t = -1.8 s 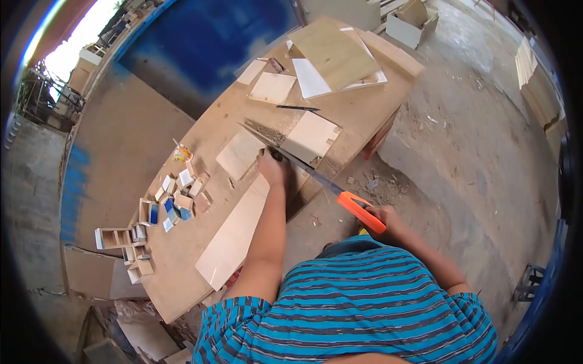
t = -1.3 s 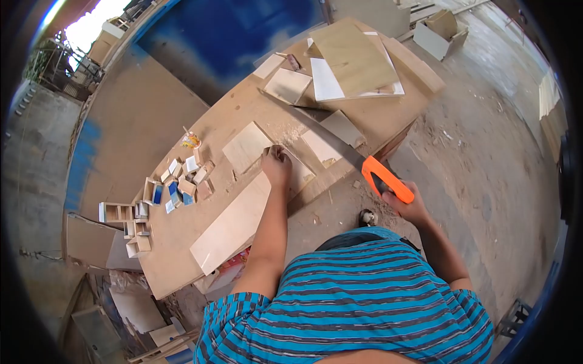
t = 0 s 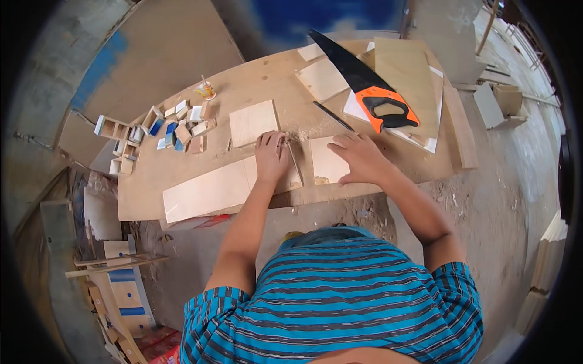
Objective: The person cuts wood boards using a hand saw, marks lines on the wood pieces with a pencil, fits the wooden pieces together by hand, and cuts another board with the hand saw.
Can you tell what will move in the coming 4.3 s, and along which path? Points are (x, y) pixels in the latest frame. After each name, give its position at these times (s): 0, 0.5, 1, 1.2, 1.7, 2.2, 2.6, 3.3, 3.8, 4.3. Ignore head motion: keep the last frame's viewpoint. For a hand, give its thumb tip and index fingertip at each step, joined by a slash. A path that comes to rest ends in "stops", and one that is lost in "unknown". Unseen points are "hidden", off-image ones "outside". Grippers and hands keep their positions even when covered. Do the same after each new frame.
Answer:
square plywood piece with chipped edge: (333, 159) (309, 160) (246, 194) (234, 199) (220, 211) (225, 210) (250, 178) (256, 173) (267, 168) (266, 168)
left hand: (282, 145)/(283, 136) (278, 141)/(279, 133) (248, 171)/(283, 147) (235, 169)/(270, 153) (221, 174)/(255, 164) (220, 179)/(247, 172) (224, 189)/(217, 171) (253, 202)/(231, 173) (259, 199)/(241, 170) (259, 199)/(244, 169)
right hand: (345, 182)/(332, 148) (328, 190)/(317, 135) (281, 226)/(271, 158) (269, 233)/(260, 165) (248, 241)/(238, 181) (261, 239)/(242, 184) (279, 198)/(256, 162) (285, 151)/(281, 132) (301, 167)/(298, 158) (296, 171)/(298, 166)

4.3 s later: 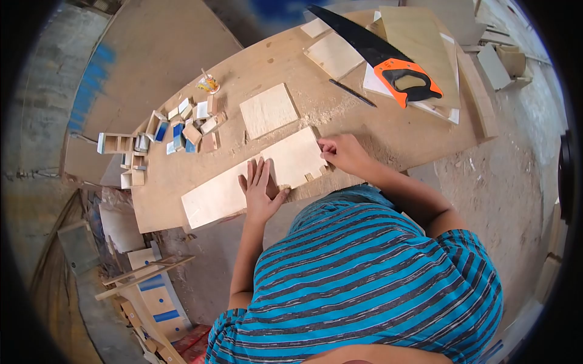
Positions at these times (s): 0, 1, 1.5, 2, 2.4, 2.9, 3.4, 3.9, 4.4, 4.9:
black pencil: (353, 93) (353, 93) (353, 93) (353, 93) (353, 93) (353, 93) (353, 93) (346, 89) (352, 89) (255, 142)
left hand: (288, 191)/(266, 161) (281, 200)/(275, 186) (288, 196)/(281, 183) (288, 189)/(286, 177) (292, 189)/(291, 176) (299, 188)/(295, 174) (299, 186)/(296, 172) (310, 187)/(302, 166) (322, 179)/(294, 162) (325, 178)/(295, 166)
right hand: (323, 156)/(324, 151) (322, 155)/(321, 142) (324, 152)/(323, 143) (330, 155)/(325, 148) (330, 164)/(325, 153) (311, 137)/(305, 128) (310, 136)/(306, 131) (351, 94)/(354, 84) (353, 96)/(347, 87) (246, 159)/(249, 155)

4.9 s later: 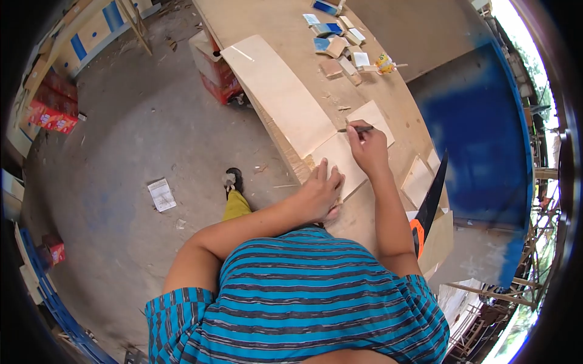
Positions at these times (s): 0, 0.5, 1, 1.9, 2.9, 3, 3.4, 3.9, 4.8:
black pencil: (356, 129) (330, 141) (348, 119) (346, 123) (315, 138) (320, 133) (342, 117) (346, 113) (353, 112)
right hand: (350, 128)/(351, 129) (320, 136)/(323, 136) (339, 120)/(342, 123) (336, 122)/(339, 125) (304, 139)/(306, 142) (308, 135)/(311, 140) (332, 116)/(336, 121) (338, 113)/(341, 116) (345, 112)/(347, 114)

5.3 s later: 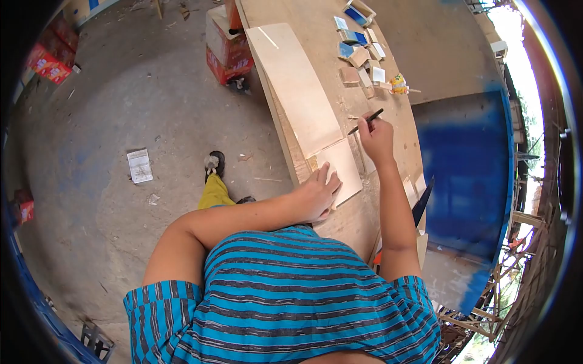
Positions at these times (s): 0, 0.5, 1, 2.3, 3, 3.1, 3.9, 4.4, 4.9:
black pencil: (366, 121) (310, 159) (348, 149) (336, 163) (384, 150) (401, 162) (412, 202) (412, 171) (416, 175)
square plywood piece with chipped edge: (335, 172) (336, 171) (335, 178) (335, 184) (339, 176) (339, 176) (374, 190) stops
long plywood plank: (302, 105) (302, 105) (302, 105) (302, 105) (302, 105) (302, 105) (303, 112) (304, 118) (305, 120)
left hand: (325, 209)/(339, 182) (322, 215)/(332, 193) (326, 210)/(340, 186) (327, 213)/(339, 188) (326, 211)/(340, 188) (324, 209)/(337, 186) (305, 151)/(325, 126) (308, 159)/(341, 138) (309, 163)/(347, 148)
right hand: (360, 120)/(362, 123) (302, 157)/(303, 159) (334, 140)/(336, 143) (321, 144)/(323, 148) (364, 133)/(361, 138) (380, 147)/(379, 146) (362, 210)/(391, 188) (380, 172)/(381, 163) (395, 204)/(402, 197)

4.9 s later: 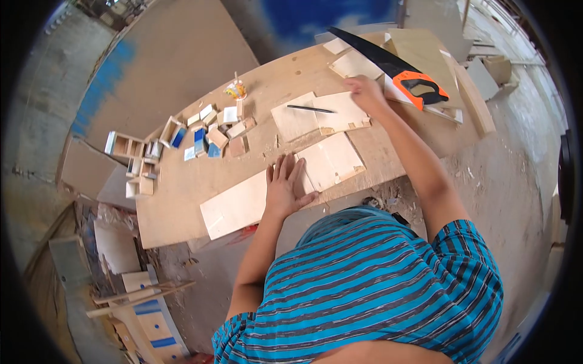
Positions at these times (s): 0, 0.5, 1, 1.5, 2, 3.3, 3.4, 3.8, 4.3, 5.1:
square plywood piece with chipped edge: (342, 112) (342, 112) (338, 112) (322, 110) (299, 117) (294, 120) (294, 117) (297, 125) stops
plain square plywood piece: (294, 117) (294, 117) (294, 117) (294, 117) (294, 117) (292, 108) (292, 107) (295, 116) (294, 119) (306, 106)
long plywood plank: (282, 185) (282, 183) (282, 183) (284, 182) (298, 179) stops
left hand: (316, 196)/(301, 160) (316, 197)/(301, 158) (314, 199)/(302, 160) (315, 197)/(302, 156) (332, 190)/(324, 149) (282, 133)/(275, 123) (282, 133)/(274, 121) (281, 139)/(277, 132) (276, 129)/(269, 120) (284, 108)/(285, 107)
right hand: (355, 93)/(347, 84) (361, 151)/(356, 146) (360, 133)/(345, 98) (342, 128)/(310, 94) (323, 130)/(286, 104) (318, 112)/(311, 97) (318, 111)/(310, 95) (326, 115)/(316, 105) (314, 117)/(306, 116) (319, 112)/(298, 101)

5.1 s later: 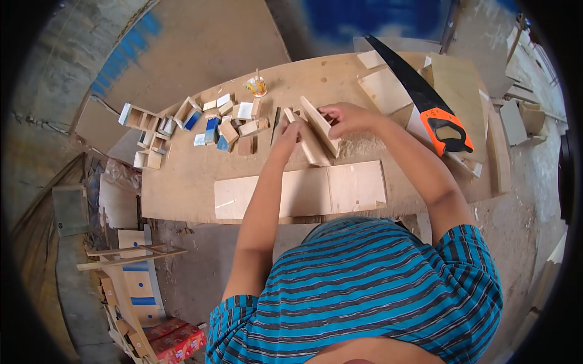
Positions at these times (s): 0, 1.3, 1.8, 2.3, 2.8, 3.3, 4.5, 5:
square plywood piece with chipped edge: (306, 138) (287, 140) (286, 140) (287, 139) stops
plain square plywood piece: (321, 126) (313, 113) (309, 110) (308, 109) (313, 110) (316, 111) (300, 98) (300, 98)
square plywood piece: (385, 90) (385, 90) (385, 90) (385, 90) (385, 90) (385, 90) (383, 87) (368, 101)
left hand: (298, 123)/(300, 120) (287, 115)/(292, 109) (286, 115)/(285, 119) (286, 115)/(290, 108) (287, 114)/(288, 104) (289, 112)/(286, 101) (274, 106)/(270, 105) (274, 108)/(271, 107)
right hand: (332, 137)/(314, 118) (331, 109)/(322, 102) (329, 106)/(319, 98) (326, 105)/(315, 97) (331, 105)/(314, 97) (340, 110)/(325, 92) (376, 108)/(391, 89) (365, 121)/(378, 87)

